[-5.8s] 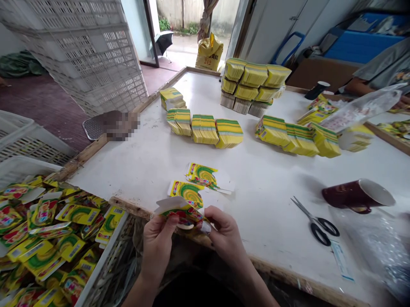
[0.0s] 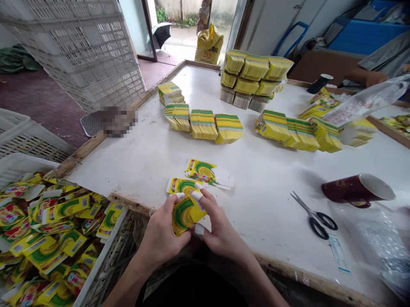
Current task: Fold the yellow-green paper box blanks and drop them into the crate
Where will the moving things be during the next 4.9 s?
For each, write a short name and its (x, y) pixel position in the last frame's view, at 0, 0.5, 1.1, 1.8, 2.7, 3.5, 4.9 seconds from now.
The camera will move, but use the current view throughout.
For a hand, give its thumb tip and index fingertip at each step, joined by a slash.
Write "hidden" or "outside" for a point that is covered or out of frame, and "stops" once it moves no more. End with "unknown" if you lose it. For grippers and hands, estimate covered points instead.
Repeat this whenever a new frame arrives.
yellow-green paper box blank: (184, 186) (187, 189) (186, 189) (171, 203) (175, 210) (191, 203) (197, 216)
small stack of yellow-green box blanks: (184, 188) (184, 188) (185, 192) (171, 208) (183, 183) stops
left hand: (191, 226)/(182, 197) (99, 207)/(126, 194) (139, 204)/(147, 197) (163, 211)/(171, 186) (173, 214)/(178, 199) (174, 217)/(171, 196) (191, 225)/(187, 199)
right hand: (196, 224)/(195, 195) (204, 204)/(194, 188) (203, 203)/(197, 188) (181, 232)/(187, 201) (191, 225)/(195, 204) (213, 205)/(206, 207) (200, 220)/(192, 197)

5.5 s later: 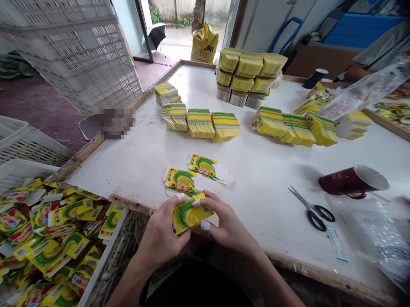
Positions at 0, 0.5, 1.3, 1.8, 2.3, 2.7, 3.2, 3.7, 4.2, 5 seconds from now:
yellow-green paper box blank: (203, 165) (203, 165) (152, 195) (177, 190) (191, 212) (194, 213) (192, 209) (185, 209) hidden hidden
yellow-green paper box blank: hidden hidden (195, 162) (195, 162) (195, 162) (195, 162) (195, 162) (195, 162) (196, 165) (171, 209)
left hand: (187, 224)/(183, 196) (79, 213)/(119, 191) (127, 196)/(163, 184) (151, 196)/(165, 180) (201, 224)/(190, 192) (202, 226)/(197, 203) (194, 219)/(188, 200) (184, 219)/(171, 195) (106, 205)/(121, 196) (147, 212)/(155, 187)
right hand: (197, 225)/(194, 205) (217, 177)/(212, 163) (171, 228)/(173, 195) (205, 190)/(196, 192) (203, 203)/(204, 178) (198, 211)/(188, 194) (204, 218)/(194, 202) (195, 221)/(200, 180) (210, 176)/(207, 173) (193, 217)/(200, 208)

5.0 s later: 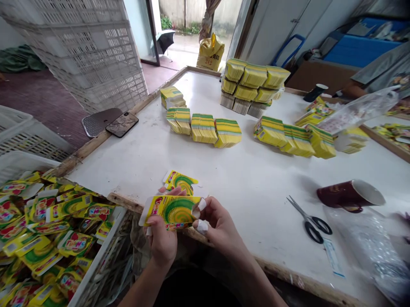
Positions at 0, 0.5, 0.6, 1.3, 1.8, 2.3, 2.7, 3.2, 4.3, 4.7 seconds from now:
yellow-green paper box blank: (173, 211) (179, 202) (185, 198) (191, 210) (196, 217) (188, 216) (184, 209) hidden hidden hidden
yellow-green paper box blank: (181, 182) (181, 182) (181, 182) (181, 182) (181, 182) (181, 182) (181, 182) (180, 184) (200, 189) (174, 205)
small stack of yellow-green box blanks: (181, 183) (181, 183) (181, 183) (181, 183) (181, 183) (181, 183) (181, 183) (180, 185) (160, 187) (164, 184)
left hand: (149, 213)/(157, 188) (172, 200)/(181, 193) (185, 201)/(181, 191) (196, 224)/(189, 194) (201, 225)/(195, 200) (190, 226)/(183, 200) (181, 218)/(170, 192) (110, 193)/(118, 190) (153, 185)/(168, 180) (176, 201)/(187, 191)
right hand: (193, 221)/(201, 212) (186, 220)/(190, 202) (193, 212)/(194, 199) (202, 215)/(206, 192) (191, 222)/(189, 193) (198, 227)/(189, 212) (193, 219)/(199, 186) (195, 200)/(187, 189) (217, 204)/(217, 191) (194, 222)/(198, 205)

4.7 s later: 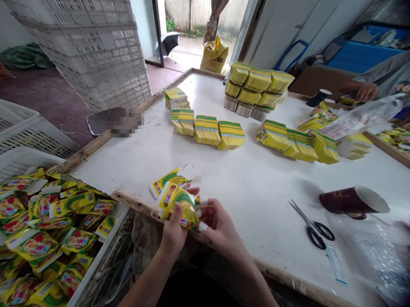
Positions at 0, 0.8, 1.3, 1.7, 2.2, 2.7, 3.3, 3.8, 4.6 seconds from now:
yellow-green paper box blank: (179, 206) (183, 207) (188, 213) (204, 225) (197, 217) (196, 218) hidden hidden hidden
yellow-green paper box blank: (168, 182) (168, 182) (168, 182) (168, 182) (168, 182) (168, 182) (170, 182) (176, 177) (212, 188)
small stack of yellow-green box blanks: (168, 183) (168, 183) (168, 183) (168, 183) (168, 183) (168, 183) (170, 184) (177, 178) (175, 185)
left hand: (180, 201)/(191, 191) (188, 202)/(183, 200) (187, 223)/(179, 188) (206, 235)/(200, 207) (194, 223)/(193, 198) (190, 227)/(189, 204) (86, 203)/(113, 193) (149, 196)/(152, 192) (175, 193)/(145, 179)
right hand: (196, 223)/(201, 207) (189, 220)/(194, 216) (211, 215)/(199, 220) (201, 211)/(199, 194) (203, 222)/(194, 197) (205, 228)/(200, 217) (189, 184)/(182, 173) (191, 189)/(190, 174) (225, 203)/(226, 191)

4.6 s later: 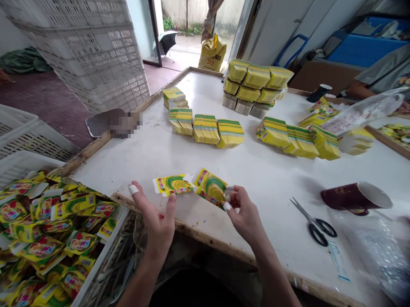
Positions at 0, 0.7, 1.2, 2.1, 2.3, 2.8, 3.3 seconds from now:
yellow-green paper box blank: (211, 188) (171, 211) (196, 201) (192, 219) (195, 210) (197, 217) hidden
left hand: (174, 194)/(144, 180) (155, 203)/(179, 200) (169, 204)/(167, 184) (196, 220)/(189, 198) (191, 221)/(186, 197) (195, 230)/(193, 197) (60, 220)/(106, 197)
right hand: (225, 202)/(226, 190) (177, 237)/(183, 217) (216, 203)/(206, 207) (197, 224)/(189, 199) (205, 214)/(196, 198) (202, 226)/(198, 216) (192, 191)/(188, 183)

